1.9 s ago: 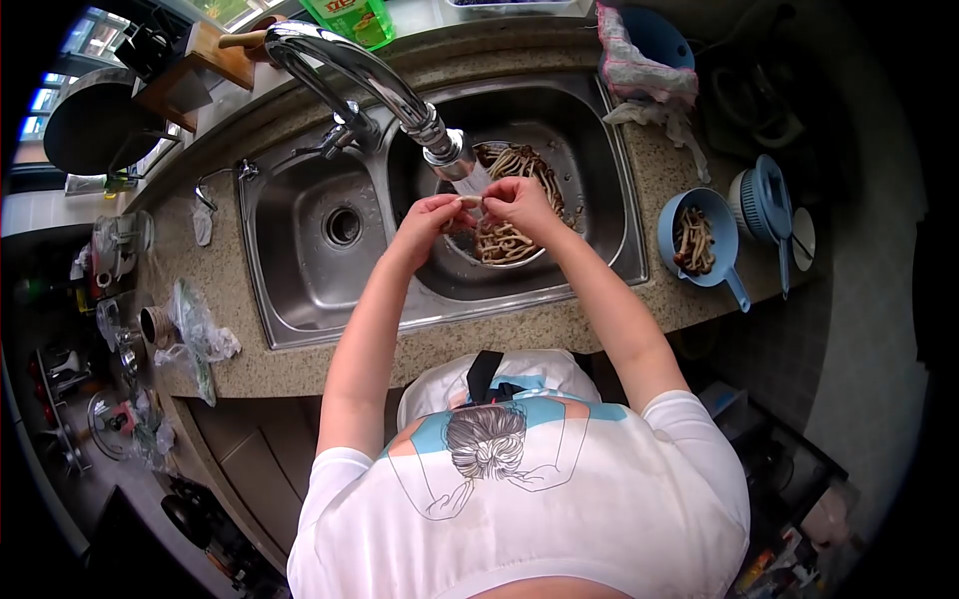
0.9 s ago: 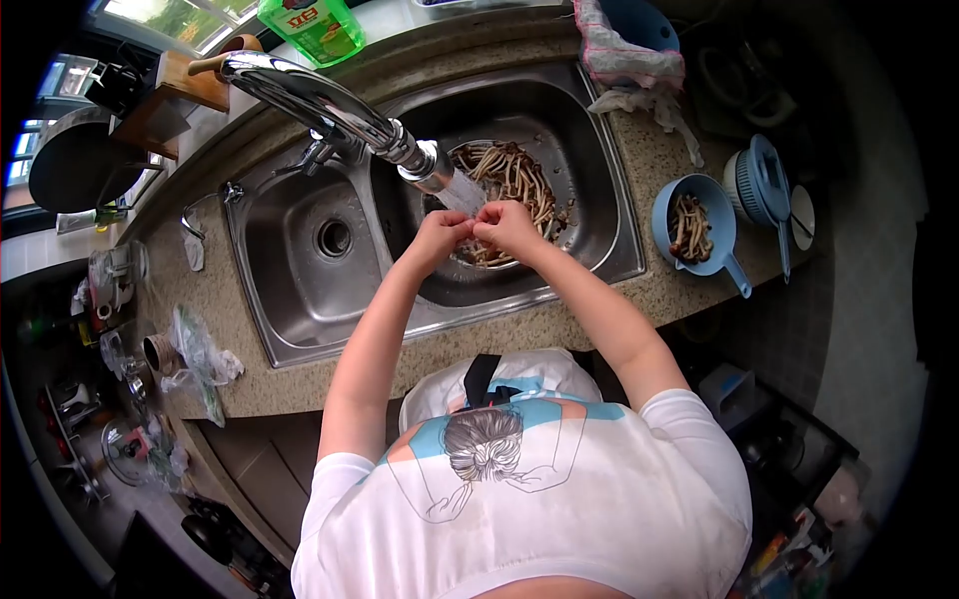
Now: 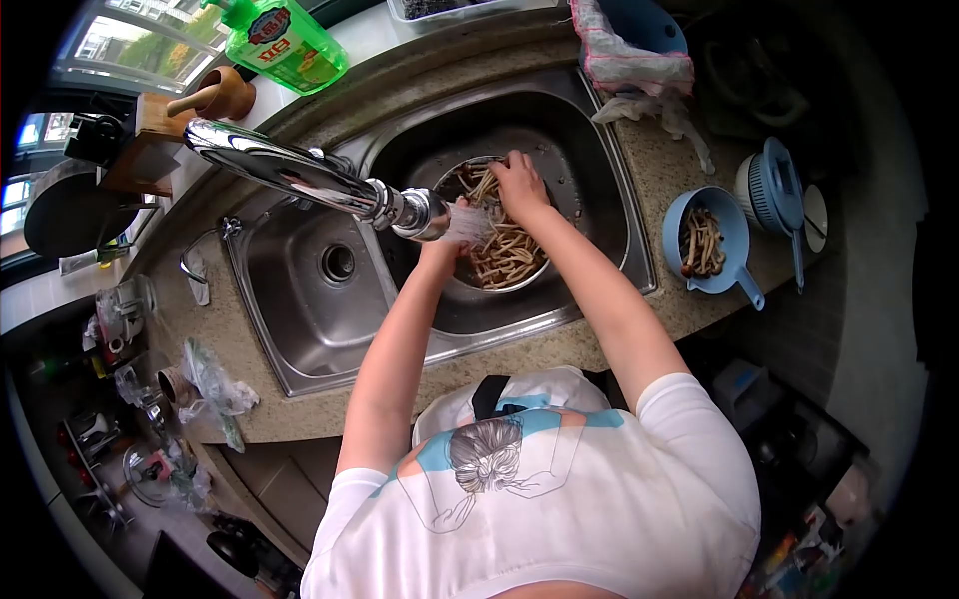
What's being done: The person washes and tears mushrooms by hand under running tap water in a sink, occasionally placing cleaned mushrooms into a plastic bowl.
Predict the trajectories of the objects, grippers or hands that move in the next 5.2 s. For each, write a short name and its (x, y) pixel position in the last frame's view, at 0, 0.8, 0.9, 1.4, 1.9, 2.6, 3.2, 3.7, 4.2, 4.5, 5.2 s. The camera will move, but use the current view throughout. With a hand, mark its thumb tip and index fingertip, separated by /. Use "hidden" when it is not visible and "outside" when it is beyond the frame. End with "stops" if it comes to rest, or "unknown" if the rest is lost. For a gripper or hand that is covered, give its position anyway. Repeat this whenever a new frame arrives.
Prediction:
bunch of thin brown-capped mushrooms: hidden (467, 235) (462, 240) (459, 245) (446, 245) (466, 254) (471, 266) (476, 264) (473, 262) (474, 255) (468, 267)
left hand: (460, 207)/(464, 219) (474, 235)/(471, 223) (470, 245)/(466, 232) (468, 244)/(466, 244) (445, 231)/(443, 229) (472, 263)/(472, 254) (471, 270)/(471, 262) (468, 264)/(474, 255) (472, 263)/(473, 258) (472, 255)/(472, 248) (478, 245)/(487, 246)
right hand: (500, 178)/(494, 171) (481, 233)/(474, 222) (478, 234)/(472, 222) (473, 236)/(471, 232) (485, 241)/(485, 241) (480, 246)/(473, 241) (480, 266)/(487, 260) (482, 248)/(489, 249) (480, 266)/(489, 261) (480, 257)/(485, 252) (544, 255)/(545, 259)

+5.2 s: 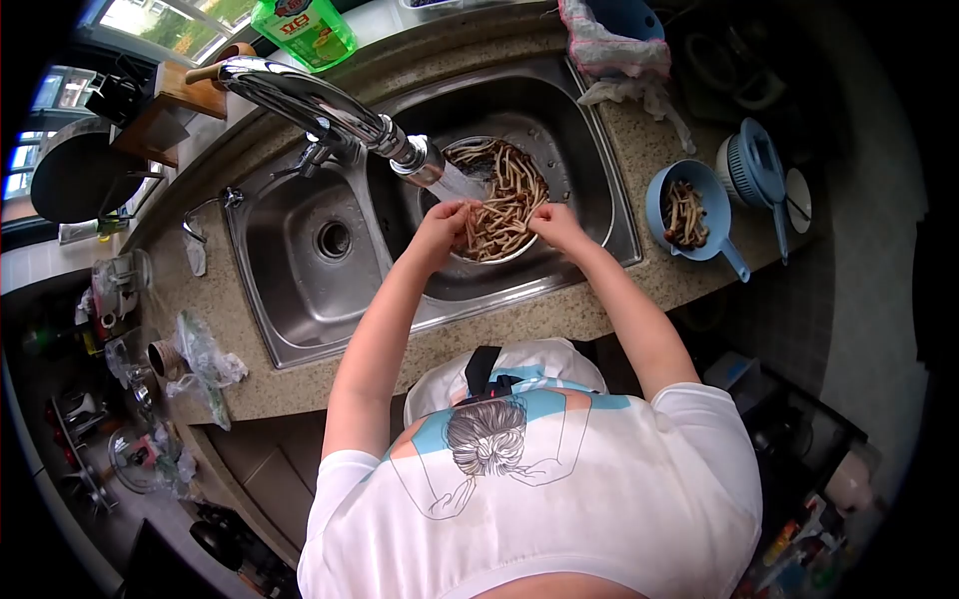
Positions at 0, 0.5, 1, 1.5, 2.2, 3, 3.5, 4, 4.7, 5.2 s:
bunch of thin brown-capped mushrooms: (460, 228) (455, 217) (456, 210) (457, 212) (448, 208) (438, 203) stops
left hand: (470, 207)/(478, 208) (456, 186)/(454, 185) (455, 185)/(456, 175) (455, 189)/(455, 180) (437, 162)/(438, 161) (452, 210)/(445, 199) (446, 220)/(439, 214) (458, 209)/(454, 209) (454, 198)/(453, 195) (450, 166)/(452, 166)
right hand: (533, 223)/(533, 228) (528, 213)/(531, 206) (489, 188)/(487, 183) (466, 203)/(469, 204) (467, 221)/(470, 214) (461, 204)/(465, 208) (469, 213)/(467, 212) (469, 209)/(470, 204) (525, 222)/(527, 222) (500, 214)/(500, 204)

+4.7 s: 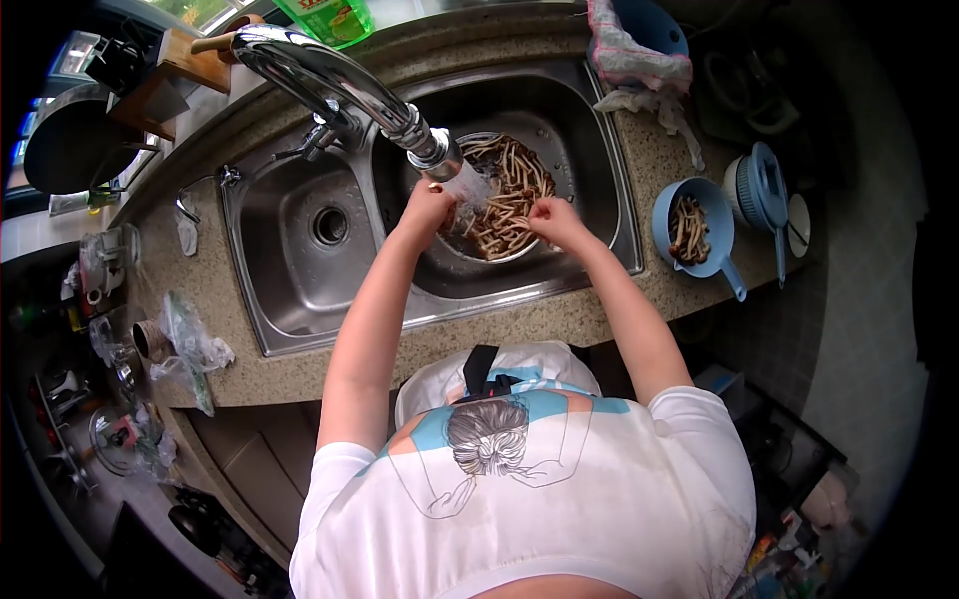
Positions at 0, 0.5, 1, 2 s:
left hand: (463, 195)/(463, 191) (462, 161)/(463, 162) (458, 201)/(454, 198) (472, 218)/(459, 222)
right hand: (531, 224)/(532, 224) (506, 214)/(507, 204) (481, 199)/(483, 196) (481, 222)/(485, 219)

